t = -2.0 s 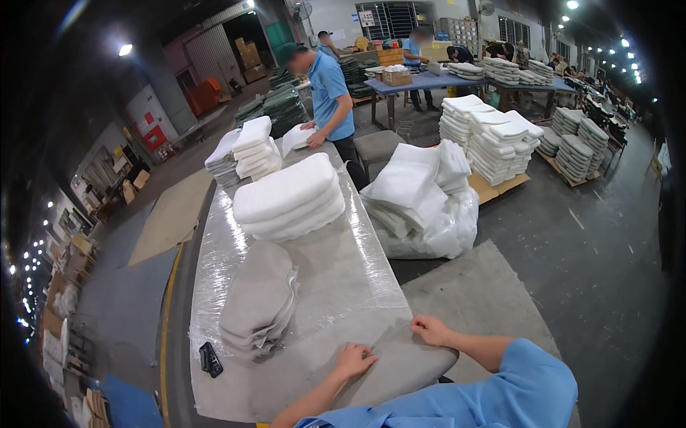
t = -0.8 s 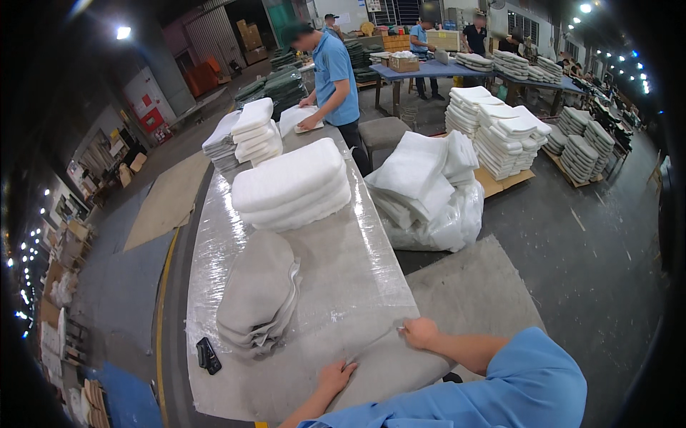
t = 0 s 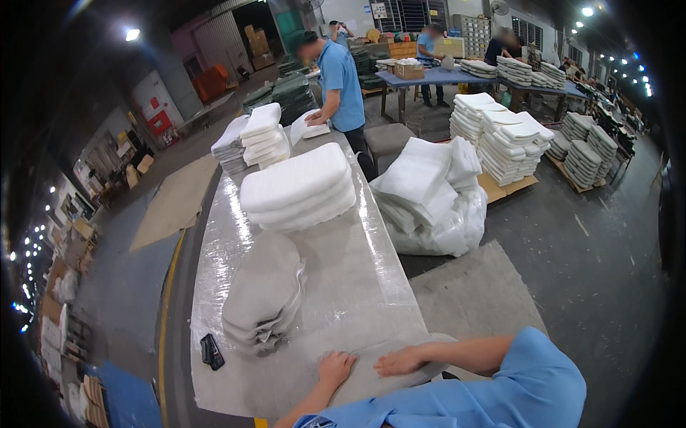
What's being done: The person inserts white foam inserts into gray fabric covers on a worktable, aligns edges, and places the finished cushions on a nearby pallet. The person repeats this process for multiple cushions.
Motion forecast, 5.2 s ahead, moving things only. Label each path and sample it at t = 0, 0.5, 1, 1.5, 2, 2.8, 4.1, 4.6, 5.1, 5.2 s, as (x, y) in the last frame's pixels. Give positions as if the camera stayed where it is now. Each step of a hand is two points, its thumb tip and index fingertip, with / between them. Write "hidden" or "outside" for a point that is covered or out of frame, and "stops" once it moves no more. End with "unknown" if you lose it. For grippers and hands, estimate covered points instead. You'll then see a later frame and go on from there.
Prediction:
gray covered cushion: (384, 372) (376, 373) (352, 307) (383, 348) (383, 366) (382, 365) (389, 375) (365, 310) (340, 326) (355, 320)
left hand: (354, 358)/(346, 360) (320, 392)/(319, 385) (299, 326)/(290, 315) (366, 332)/(356, 339) (370, 348)/(365, 344) (347, 345)/(341, 345) (317, 374)/(316, 384) (281, 258)/(297, 264) (290, 271)/(310, 263) (303, 275)/(318, 266)
right hand: (376, 375)/(370, 366) (413, 382)/(389, 368) (382, 322)/(383, 296) (398, 377)/(394, 363) (389, 341)/(388, 331) (390, 335)/(392, 327) (418, 328)/(428, 335) (415, 348)/(423, 319) (366, 336)/(362, 329) (361, 310)/(357, 302)

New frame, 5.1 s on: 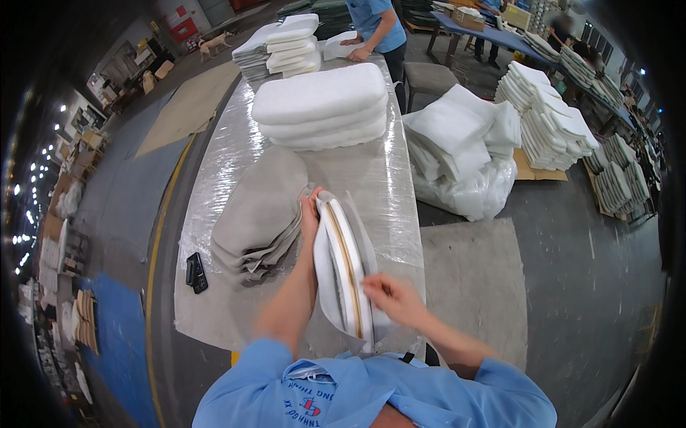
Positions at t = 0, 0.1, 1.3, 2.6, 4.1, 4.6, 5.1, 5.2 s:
gray covered cushion: (345, 270) (363, 268) (377, 271) (392, 273) (373, 324) (381, 319) stops
left hand: (306, 193)/(330, 188) (319, 201)/(338, 193) (332, 145)/(351, 149) (374, 266)/(372, 251) (352, 362)/(357, 330) (356, 299)/(346, 284) (360, 286)/(354, 291) (360, 285)/(354, 289)
right hand: (370, 292)/(368, 282) (373, 260)/(372, 249) (354, 197)/(351, 199) (411, 218)/(398, 219) (411, 316)/(412, 305) (415, 282)/(419, 282) (407, 279)/(410, 279) (407, 278)/(410, 278)

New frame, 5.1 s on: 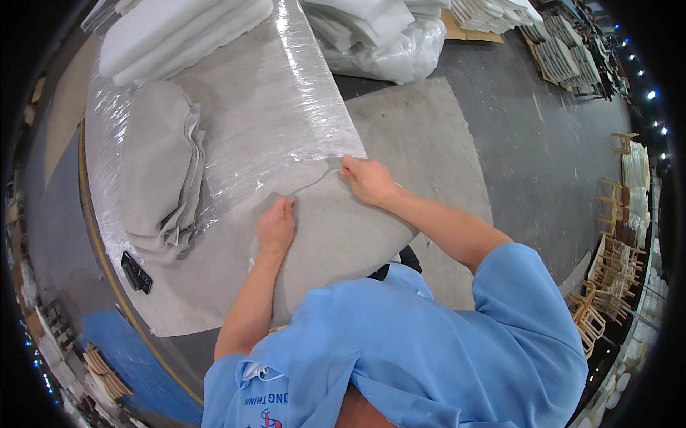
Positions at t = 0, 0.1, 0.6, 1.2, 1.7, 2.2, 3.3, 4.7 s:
gray covered cushion: (332, 233) (331, 231) (326, 239) (297, 240) (309, 216) (408, 202) (324, 211) (333, 410)
left hand: (292, 199)/(287, 207) (291, 197)/(285, 204) (248, 289)/(259, 273) (203, 264)/(227, 250) (174, 254)/(182, 192) (408, 253)/(396, 215) (336, 238)/(322, 225) (388, 402)/(387, 399)
right hand: (343, 170)/(348, 169) (343, 168)/(346, 167) (405, 205)/(399, 200) (370, 217)/(353, 177) (367, 227)/(388, 167) (522, 158)/(479, 124) (391, 131)/(372, 134) (321, 413)/(313, 405)

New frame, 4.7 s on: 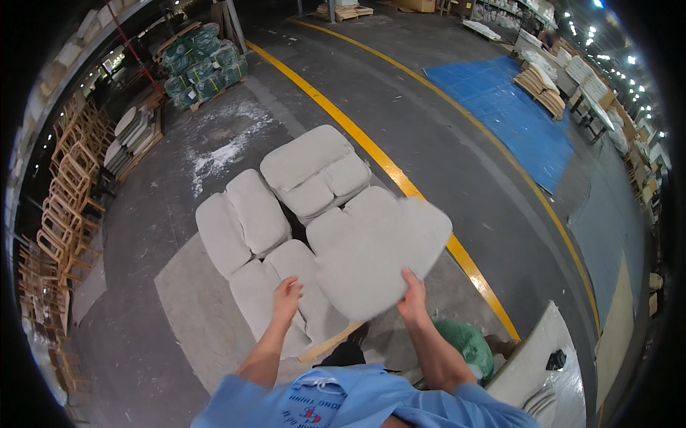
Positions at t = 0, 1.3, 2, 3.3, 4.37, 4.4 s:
gray covered cushion: (381, 257) (338, 181) (335, 185) (335, 188) hidden hidden
left hand: (302, 283)/(301, 276) (313, 198)/(302, 201) (294, 206)/(288, 208) (302, 189)/(290, 198) (449, 346)/(460, 342) (459, 350)/(470, 347)
right hand: (405, 268)/(408, 261) (426, 382)/(425, 385) (428, 373)/(429, 377) (438, 364)/(440, 368) (426, 402)/(423, 400) (427, 408)/(423, 406)

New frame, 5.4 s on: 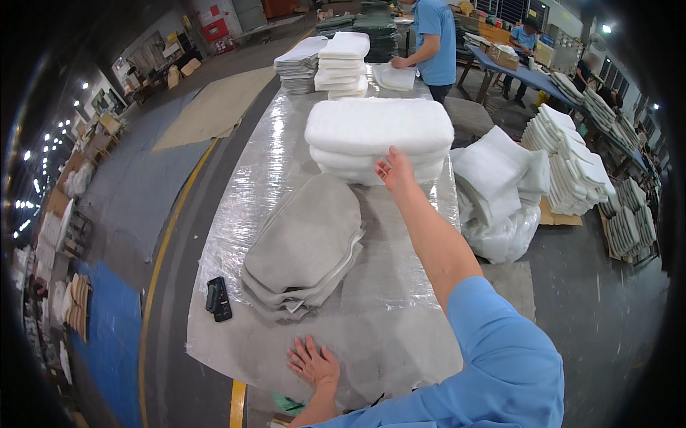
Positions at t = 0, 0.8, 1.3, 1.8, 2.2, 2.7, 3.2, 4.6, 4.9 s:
white foam insert: (378, 125) (383, 114) (410, 260) (384, 367) (378, 362) (398, 355) (393, 358) (373, 379) (372, 378)
left hand: (326, 348)/(306, 336) (329, 350)/(311, 338) (325, 343)/(307, 332) (330, 385)/(311, 364) (351, 379)/(336, 362) (346, 386)/(335, 367) (337, 386)/(333, 369) (300, 248)/(297, 244) (258, 194)/(258, 190)
right hand: (390, 145)/(390, 150) (392, 116)/(406, 125) (441, 232)/(434, 208) (378, 361)/(361, 344) (425, 324)/(422, 312) (466, 292)/(436, 312) (465, 303)/(443, 317) (453, 346)/(441, 353) (452, 342)/(440, 349)

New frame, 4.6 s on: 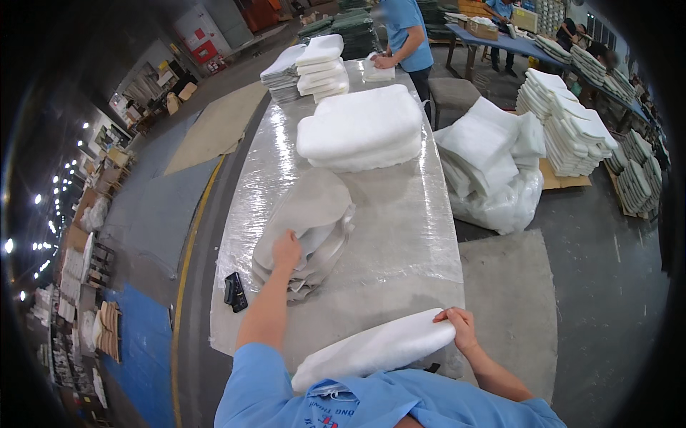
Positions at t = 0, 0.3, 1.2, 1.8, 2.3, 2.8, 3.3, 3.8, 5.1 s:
white foam insert: (373, 349) (371, 347) (369, 366) (382, 351) (387, 352) (389, 338) stops
gray fabric cover: (304, 214) (296, 215) (339, 304) (384, 264) (405, 257) (367, 244) (375, 278) (393, 277) (379, 342)
left hand: (296, 234)/(294, 232) (245, 189)/(247, 186) (330, 278)/(330, 272) (347, 389)/(353, 366) (347, 393)/(354, 366) (340, 255)/(356, 230) (328, 279)/(337, 268) (346, 349)/(367, 328) (307, 362)/(313, 359)
right hand: (448, 310)/(438, 318) (446, 305)/(436, 315) (383, 304)/(380, 280) (400, 230)/(395, 226) (401, 221)/(397, 215) (390, 233)/(388, 225) (409, 284)/(405, 253) (409, 275)/(395, 254) (307, 391)/(316, 385)

